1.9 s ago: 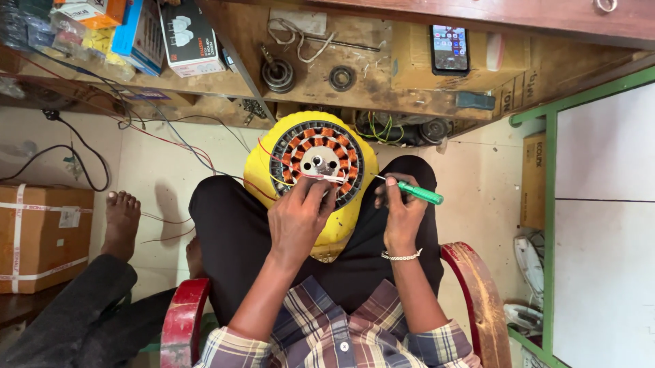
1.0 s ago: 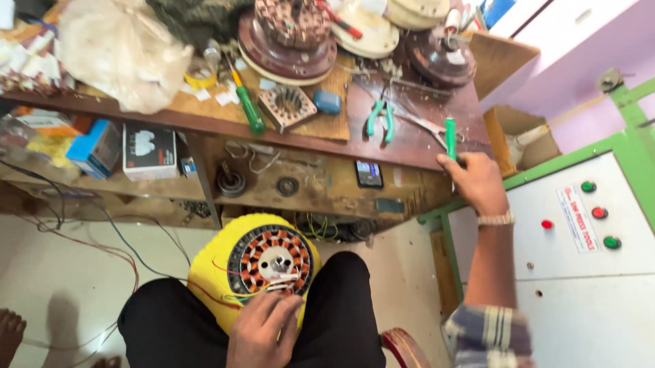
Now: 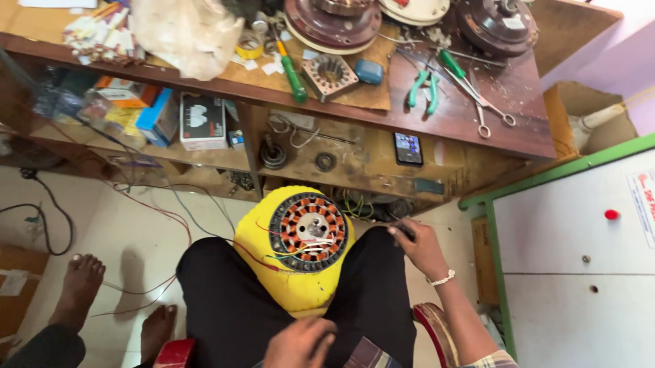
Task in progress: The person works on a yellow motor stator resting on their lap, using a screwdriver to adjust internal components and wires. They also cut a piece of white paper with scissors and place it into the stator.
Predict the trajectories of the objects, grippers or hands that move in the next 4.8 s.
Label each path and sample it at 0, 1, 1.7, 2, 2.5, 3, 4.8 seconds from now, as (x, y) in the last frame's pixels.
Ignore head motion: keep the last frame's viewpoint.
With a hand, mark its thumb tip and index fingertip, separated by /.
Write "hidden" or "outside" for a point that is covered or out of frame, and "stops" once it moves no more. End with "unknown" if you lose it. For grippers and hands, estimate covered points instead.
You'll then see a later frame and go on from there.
black smartphone: (408, 148) (408, 148) (408, 148) (404, 139) (390, 141) (393, 140) (351, 108)
left hand: (330, 337)/(330, 327) (317, 321)/(318, 311) (326, 322)/(324, 317) (326, 317)/(325, 312) (344, 317)/(339, 312) (264, 179)/(254, 175) unknown
right hand: (390, 229)/(393, 229) (504, 130)/(517, 118) (424, 170)/(433, 158) (396, 143)/(424, 115) (412, 108)/(398, 101) (420, 116)/(416, 105) (428, 147)/(432, 142)

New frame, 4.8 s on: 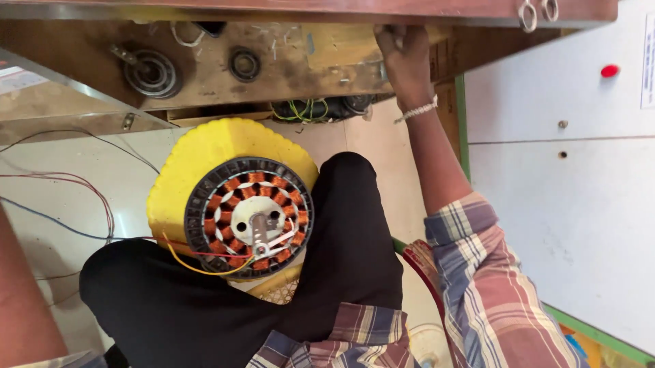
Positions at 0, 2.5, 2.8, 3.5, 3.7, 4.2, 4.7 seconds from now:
tapered white paper sheet: hidden hidden hidden (396, 80) (395, 147) (282, 223) (338, 246)
long narrow white paper strip: hidden hidden hidden (430, 91) (430, 147) (382, 140) hidden
right hand: (384, 32)/(390, 20) (341, 7)/outside outside (411, 98)/(407, 89) (411, 160)/(400, 147) (386, 141)/(377, 133) (422, 130)/(400, 123)

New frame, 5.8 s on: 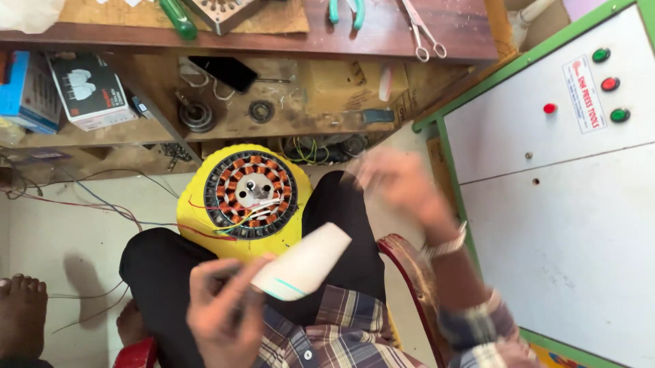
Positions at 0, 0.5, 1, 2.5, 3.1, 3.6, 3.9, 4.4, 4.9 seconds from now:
steel scissors: (418, 22) (441, 57) (458, 83) (320, 278) (323, 283) (323, 285) (321, 288) (325, 277) (332, 273)
tapered white paper sheet: (304, 263) (232, 231) (269, 221) (316, 210) (317, 209) (316, 213) (317, 218) (324, 216) (336, 223)
left hand: (263, 277)/(263, 249) (254, 256)/(270, 251) (272, 250)/(273, 261) (309, 231)/(310, 239) (310, 230)/(310, 238) (309, 233)/(310, 242) (313, 237)/(313, 248) (318, 238)/(319, 249) (328, 246)/(329, 260)

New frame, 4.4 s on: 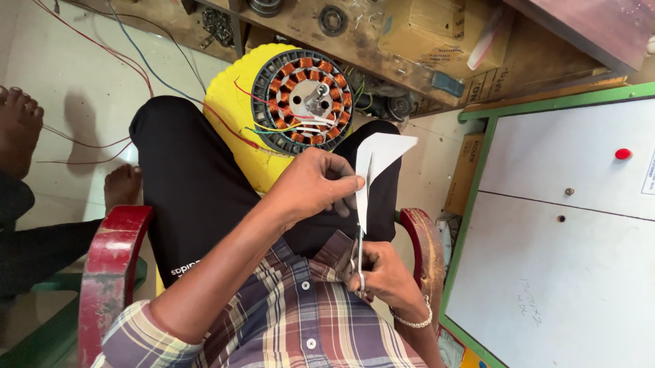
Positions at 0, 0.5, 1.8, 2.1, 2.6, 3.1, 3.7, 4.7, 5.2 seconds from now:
steel scissors: (362, 223) (369, 221) (439, 154) (377, 222) (353, 244) (359, 251) (364, 253) (483, 205) (591, 146)
tapered white paper sheet: (376, 162) (386, 173) (371, 199) (343, 148) (355, 160) (365, 162) (372, 163) (401, 192) (499, 163)
left hand: (361, 182)/(355, 194) (369, 194)/(362, 208) (347, 216)/(347, 211) (319, 174)/(324, 171) (330, 181)/(333, 184) (341, 181)/(343, 187) (345, 184)/(346, 190) (374, 207)/(373, 215) (372, 228)/(373, 233)
right hand: (342, 284)/(344, 273) (346, 285)/(346, 262) (377, 195)/(389, 174) (358, 273)/(347, 247) (345, 306)/(339, 288) (352, 315)/(345, 295) (354, 322)/(347, 300) (447, 246)/(418, 228) (511, 174)/(516, 161)

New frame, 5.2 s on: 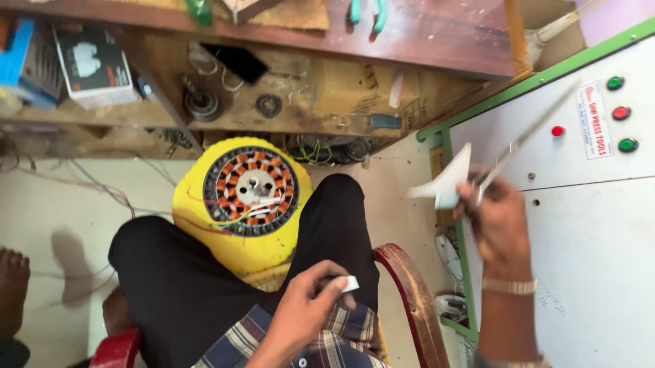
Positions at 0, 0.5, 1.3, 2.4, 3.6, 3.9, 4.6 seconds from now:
steel scissors: (509, 153) (430, 93) (386, 231) (337, 300) (423, 20) (416, 34) (416, 34)
small white paper piece: (349, 283) (323, 278) (346, 261) (327, 265) (267, 293) (285, 310) (272, 191)
left hand: (345, 280)/(350, 283) (309, 274)/(311, 272) (340, 268)/(343, 257) (320, 261)/(323, 261) (256, 291)/(265, 283) (279, 307)/(283, 305) (225, 234)/(211, 197)
right hand: (461, 190)/(463, 175) (446, 64)/(461, 43) (356, 264)/(364, 240) (344, 364)/(352, 340) (444, 48)/(436, 66) (300, 307)/(293, 288) (282, 187)/(280, 162)

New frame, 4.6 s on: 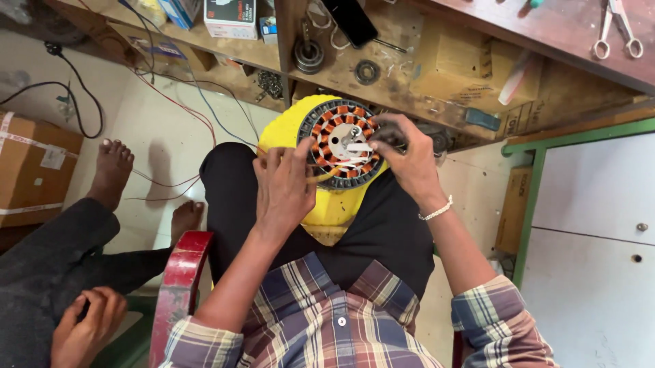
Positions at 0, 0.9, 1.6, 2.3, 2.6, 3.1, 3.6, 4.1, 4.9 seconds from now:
small white paper piece: (361, 147) (351, 147) (357, 150) (351, 162) stops
left hand: (306, 176)/(309, 135) (322, 182)/(328, 158) (341, 172)/(341, 157) (349, 170)/(344, 153) (347, 168)/(348, 155) (347, 169)/(350, 160) (344, 172)/(349, 156) (349, 172)/(348, 156) (348, 168)/(348, 160)
right hand: (372, 145)/(377, 120) (355, 146)/(360, 113) (362, 140)/(362, 112) (359, 164)/(360, 153) (364, 158)/(363, 149) (365, 164)/(360, 154) (370, 163)/(359, 148) (369, 165)/(361, 151) (366, 169)/(361, 156)

